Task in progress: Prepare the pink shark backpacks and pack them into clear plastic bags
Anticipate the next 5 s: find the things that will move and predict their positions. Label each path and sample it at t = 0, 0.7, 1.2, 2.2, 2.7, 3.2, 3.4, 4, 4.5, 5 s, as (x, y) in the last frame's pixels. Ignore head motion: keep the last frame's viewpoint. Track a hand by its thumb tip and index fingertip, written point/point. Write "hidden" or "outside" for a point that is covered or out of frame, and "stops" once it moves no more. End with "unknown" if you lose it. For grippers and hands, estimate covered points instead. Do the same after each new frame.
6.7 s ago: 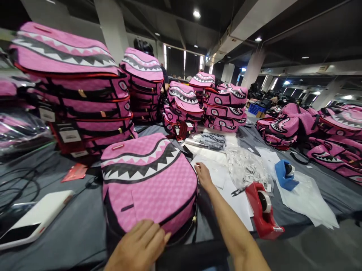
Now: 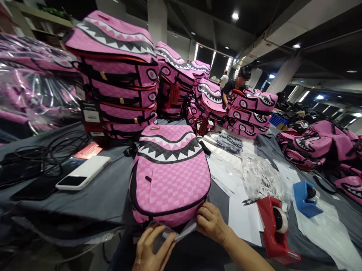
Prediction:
pink shark backpack: (171, 175) (164, 163) (164, 162) (165, 176) (166, 177) (166, 174) stops
white translucent wrapping sheet: (178, 233) (170, 216) (175, 207) (168, 232) (171, 233) (171, 232) (171, 235) (168, 240) (179, 231) (187, 229)
right hand: (198, 219)/(196, 222) (185, 206)/(193, 199) (194, 198)/(193, 199) (187, 227)/(183, 221) (184, 218)/(187, 222) (182, 229)/(186, 226) (184, 226)/(186, 226) (190, 232)/(183, 235) (182, 225)/(190, 214) (203, 206)/(198, 215)

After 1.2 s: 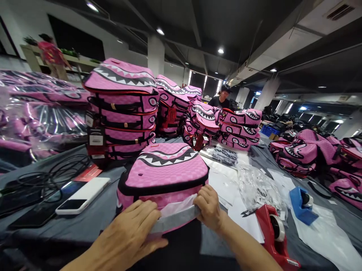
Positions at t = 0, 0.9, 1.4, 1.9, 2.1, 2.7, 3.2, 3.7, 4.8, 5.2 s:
pink shark backpack: (165, 176) (165, 191) (166, 192) (165, 189) (165, 190) (164, 191) (162, 190) (163, 190) (165, 190) (167, 191)
white translucent wrapping sheet: (175, 215) (169, 247) (171, 248) (171, 249) (171, 251) (168, 258) (179, 248) (187, 245) (164, 257) (162, 255)
left hand: (154, 221)/(158, 221) (149, 258)/(156, 249) (155, 247)/(156, 247) (158, 251)/(168, 242) (164, 253)/(157, 262) outside (176, 255)/(175, 263) (175, 257)/(175, 263) (133, 258)/(150, 251) (144, 247)/(140, 246)
right hand: (192, 206)/(191, 208) (188, 241)/(183, 235) (184, 232)/(187, 236) (182, 244)/(186, 241) (184, 241)/(186, 240) (190, 247)/(184, 251) (182, 241)/(189, 229) (202, 218)/(198, 230) (172, 262)/(183, 247) (173, 258)/(184, 249)

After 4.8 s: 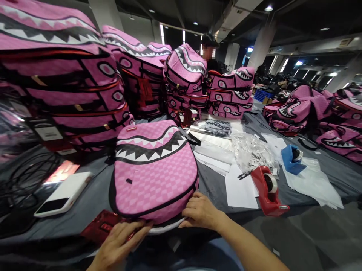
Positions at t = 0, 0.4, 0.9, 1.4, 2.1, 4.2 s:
white translucent wrapping sheet: (167, 228) (163, 228) (164, 229) (184, 219) (188, 201) hidden
left hand: (134, 236)/(152, 226) (142, 227)/(138, 226) (137, 223)/(138, 229) (182, 210)/(185, 217) (196, 213)/(192, 217) unknown
right hand: (174, 231)/(184, 217) (175, 228)/(185, 218) (173, 233)/(186, 219) (181, 215)/(184, 215) (186, 206)/(195, 181) (240, 218)/(239, 225)

